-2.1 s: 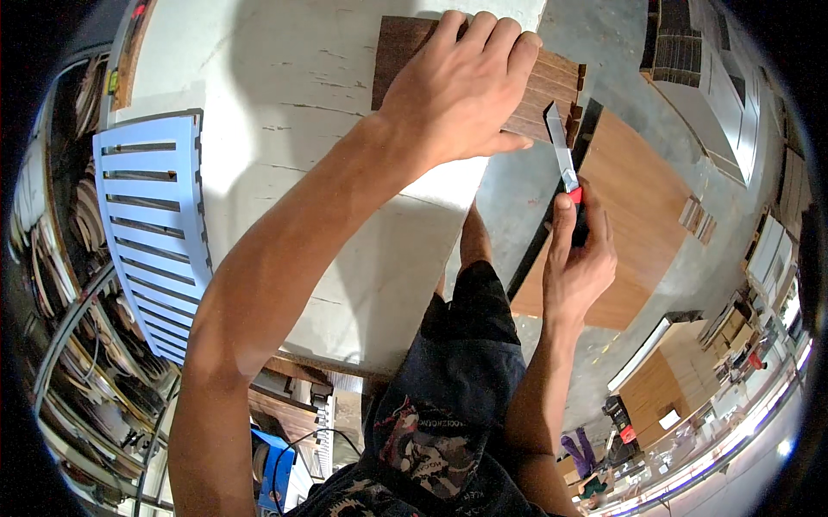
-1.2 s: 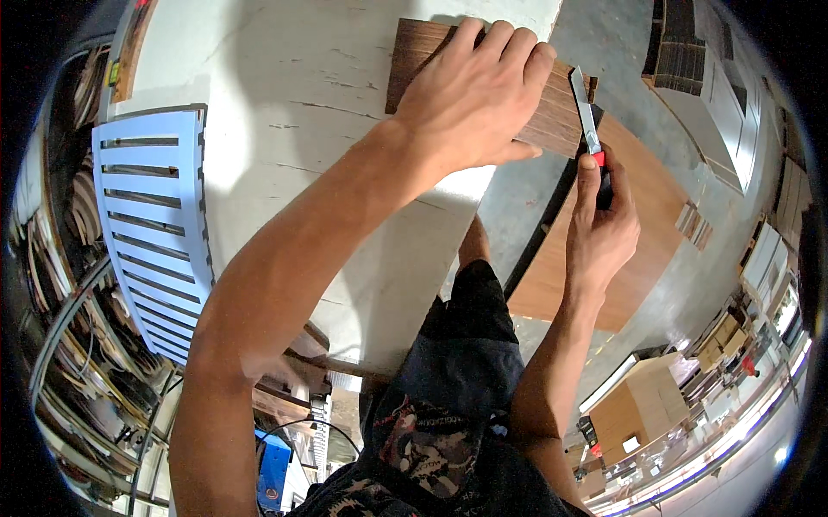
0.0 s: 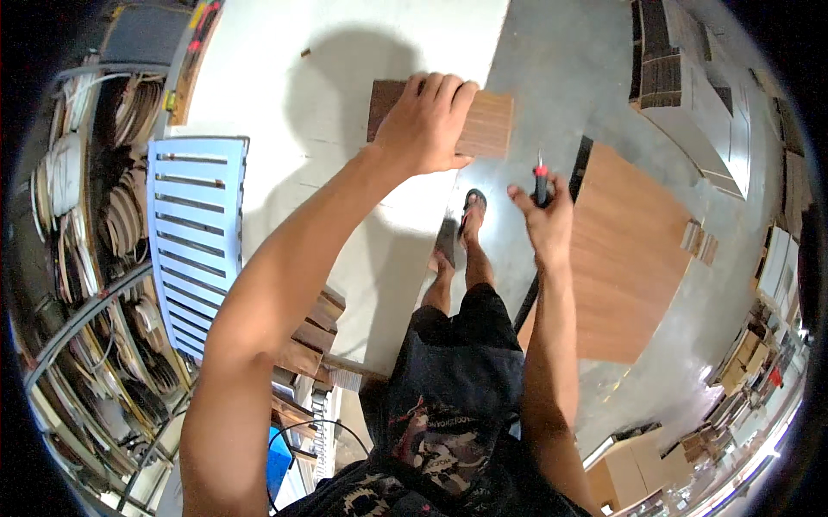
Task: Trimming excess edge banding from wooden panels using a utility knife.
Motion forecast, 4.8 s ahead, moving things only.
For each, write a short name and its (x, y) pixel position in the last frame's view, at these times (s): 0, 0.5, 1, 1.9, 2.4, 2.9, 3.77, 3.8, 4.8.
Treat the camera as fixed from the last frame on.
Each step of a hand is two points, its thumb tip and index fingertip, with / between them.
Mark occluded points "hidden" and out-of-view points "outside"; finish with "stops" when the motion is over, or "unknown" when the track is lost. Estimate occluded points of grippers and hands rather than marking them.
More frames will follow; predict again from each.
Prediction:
red and black utility knife: (541, 181) (434, 125) (361, 124) stops
stack of dark wooden panels: (442, 119) outside (706, 420) (753, 354) (744, 300) (716, 263) (713, 260) (713, 259) (695, 270)
left hand: (468, 149)/(473, 86) (398, 254)/(339, 152) (554, 292)/(568, 198) (727, 300)/(719, 278) (711, 265)/(704, 252) (688, 235)/(683, 229) (688, 234)/(683, 228) (689, 235)/(683, 228) (631, 258)/(626, 247)
right hand: (515, 185)/(533, 177) (441, 146)/(441, 111) (583, 296)/(616, 199) (704, 334)/(698, 325) (696, 288)/(687, 285) (678, 256)/(672, 253) (678, 254)/(671, 252) (678, 255)/(670, 253) (592, 335)/(604, 329)

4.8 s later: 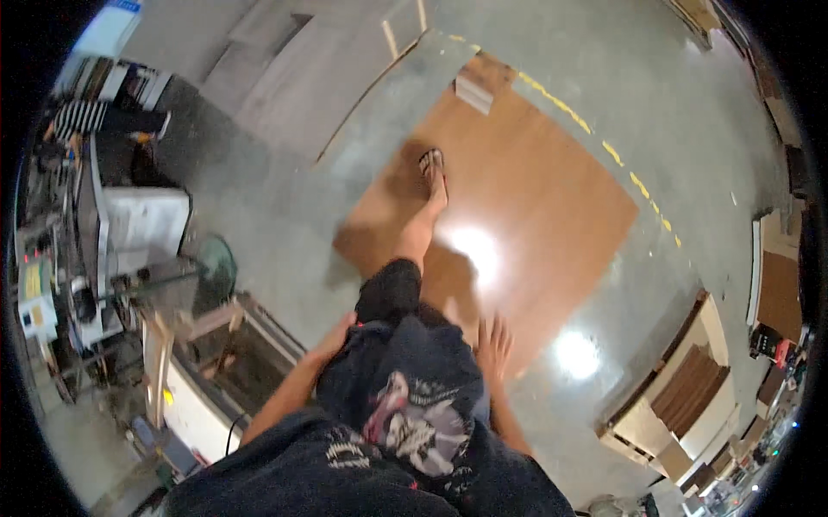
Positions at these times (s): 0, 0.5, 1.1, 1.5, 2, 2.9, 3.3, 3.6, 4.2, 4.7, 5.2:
red and black utility knife: (256, 447) (256, 447) (256, 447) (256, 447) (254, 444) (306, 482) (312, 480) (304, 478) (306, 483) (301, 485) (319, 498)
stack of dark wooden panels: hidden hidden (319, 505) (319, 505) (319, 505) (317, 505) (320, 503) (317, 502) (317, 506) (308, 506) outside
small dark wooden panel: hidden hidden hidden outside outside (342, 511) (337, 509) (334, 510) (334, 510) hidden hidden
small dark wooden panel: hidden hidden hidden hidden hidden outside outside outside (378, 510) (336, 498) hidden
left hand: (378, 284)/(380, 270) outside outside outside outside (340, 502)/(344, 513) (333, 501)/(339, 514) outside outside outside outside
right hand: (481, 340)/(488, 316) (364, 429)/(317, 434) (292, 447)/(282, 443) (262, 461)/(251, 456) (264, 445)/(251, 440) (319, 486)/(308, 479) (324, 483)/(308, 477) (314, 481)/(305, 476) (317, 488)/(305, 481) (316, 491)/(298, 482) (329, 506)/(318, 495)

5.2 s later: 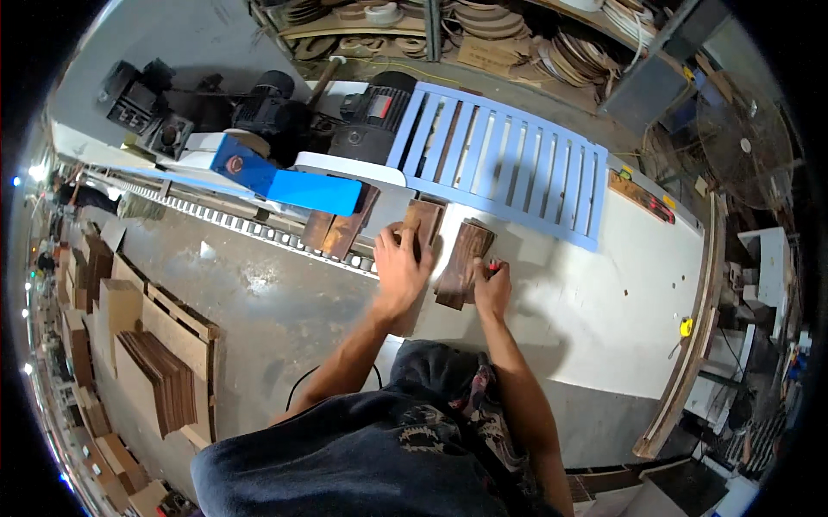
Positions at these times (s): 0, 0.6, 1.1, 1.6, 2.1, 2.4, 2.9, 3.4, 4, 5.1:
red and black utility knife: (493, 265) (589, 365) (586, 436) (585, 426) (622, 438) (646, 416) (646, 405) (642, 403) (593, 439) (577, 410)
stack of dark wooden panels: (463, 264) (508, 296) (547, 383) (568, 366) (602, 376) (606, 372) (609, 376) (605, 377) (625, 388) (609, 382)
left hand: (427, 251)/(416, 223) (510, 289)/(512, 262) (543, 373)/(552, 358) (526, 357)/(567, 340) (566, 342)/(602, 360) (565, 349)/(603, 321) (569, 359)/(607, 338) unknown
right hand: (473, 259)/(494, 261) (529, 340)/(523, 339) (525, 399)/(529, 381) (529, 391)/(527, 382) (549, 420)/(555, 417) (565, 404)/(577, 399) (568, 403)/(582, 408) (566, 407)/(581, 411) (545, 451)/(549, 443) (558, 412)/(553, 415)

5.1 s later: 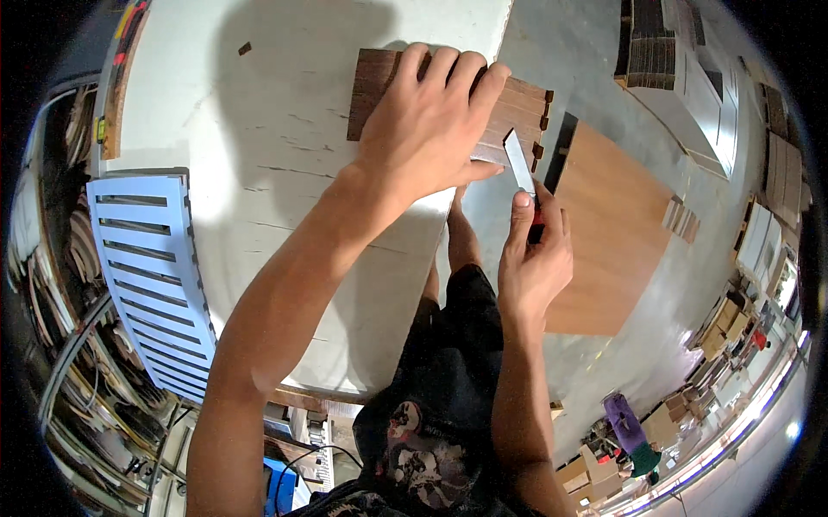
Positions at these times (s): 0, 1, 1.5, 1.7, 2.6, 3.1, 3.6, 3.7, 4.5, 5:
red and black utility knife: (527, 187) (534, 187) (539, 166) (548, 151) (544, 141) (550, 116) (574, 124) (610, 105) (654, 231) (709, 290)
stack of dark wooden panels: (450, 106) (452, 107) (452, 107) (454, 109) (450, 109) (450, 109) (451, 112) (447, 112) (605, 188) (713, 266)
left hand: (486, 159)/(497, 72) (488, 162)/(500, 74) (486, 161)/(499, 73) (486, 160)/(500, 74) (485, 161)/(497, 74) (483, 157)/(500, 73) (480, 158)/(495, 74) (479, 157)/(494, 74) (594, 237)/(604, 135) (715, 294)/(709, 255)
right hand: (525, 197)/(533, 186) (532, 195)/(537, 199) (539, 172)/(544, 180) (549, 155)/(552, 168) (544, 147)/(548, 161) (549, 123)/(551, 139) (561, 109)/(568, 128) (580, 82)/(582, 101) (628, 249)/(650, 202) (707, 285)/(704, 288)

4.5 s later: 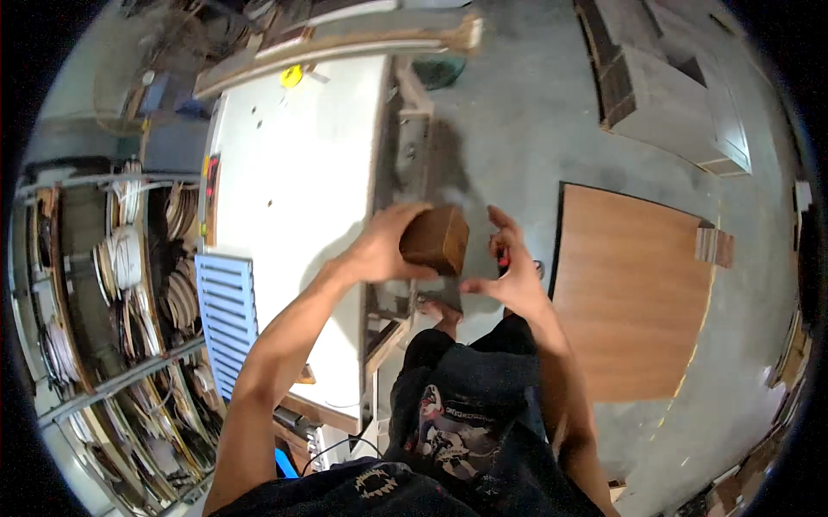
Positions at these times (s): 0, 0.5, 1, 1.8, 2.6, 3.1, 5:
red and black utility knife: (503, 256) (676, 296) (719, 320) (680, 260) (682, 257) (682, 261) (453, 201)
stack of dark wooden panels: (432, 240) (650, 264) (723, 271) (684, 234) (685, 225) (687, 230) hidden
left hand: (430, 276)/(424, 206) (654, 295)/(658, 256) (731, 250)/(717, 239) (688, 224)/(678, 215) (682, 215)/(674, 199) (687, 222)/(679, 217) (620, 262)/(617, 256)
right hand: (466, 278)/(490, 234) (652, 290)/(665, 295) (720, 302)/(717, 319) (684, 251)/(682, 257) (687, 249)/(683, 252) (684, 252)/(681, 255) (460, 228)/(455, 217)

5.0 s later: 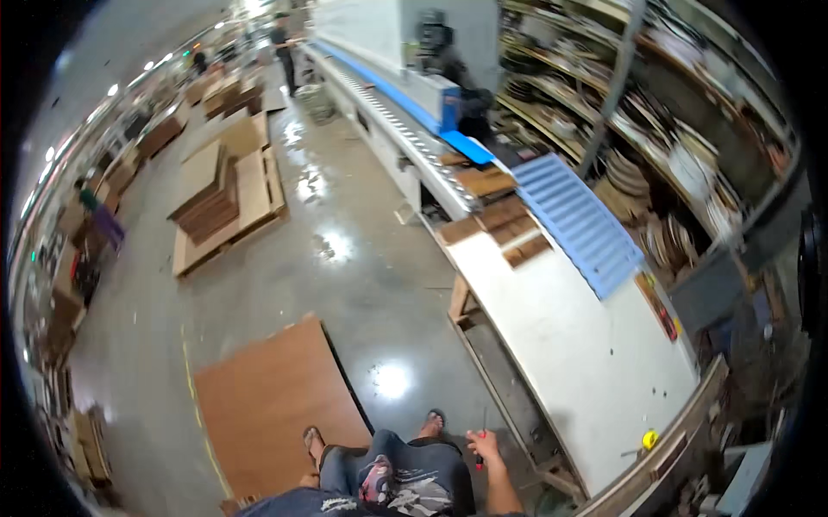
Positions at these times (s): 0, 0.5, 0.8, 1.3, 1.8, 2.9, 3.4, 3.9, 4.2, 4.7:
red and black utility knife: (481, 446) (524, 435) (542, 410) (520, 365) (532, 351) (532, 365) (540, 350) (533, 366) (538, 349) (538, 320)
small dark wooden panel: (492, 185) (492, 185) (495, 193) (505, 226) (513, 242) (526, 264) hidden hidden hidden hidden
small dark wooden panel: hidden hidden hidden (481, 182) (481, 182) (479, 186) (529, 258) (526, 266) (526, 266) hidden
small dark wooden panel: hidden hidden hidden hidden hidden hidden (463, 158) (459, 159) (491, 177) (536, 239)
left hand: (322, 471)/(326, 472) (432, 283)/(432, 266) (501, 216)/(500, 196) (510, 236)/(511, 217) (520, 251)/(522, 222) (486, 199)/(481, 179) (527, 262)/(531, 243) (468, 185)/(461, 165) (483, 197)/(481, 182) (533, 257)/(530, 230)
right hand: (465, 432)/(473, 436) (516, 420)/(522, 430) (539, 391)/(538, 403) (520, 352)/(519, 366) (524, 341)/(525, 358) (528, 357)/(529, 370) (530, 343)/(532, 355) (525, 355)/(526, 366) (530, 339)/(533, 354) (541, 303)/(534, 312)

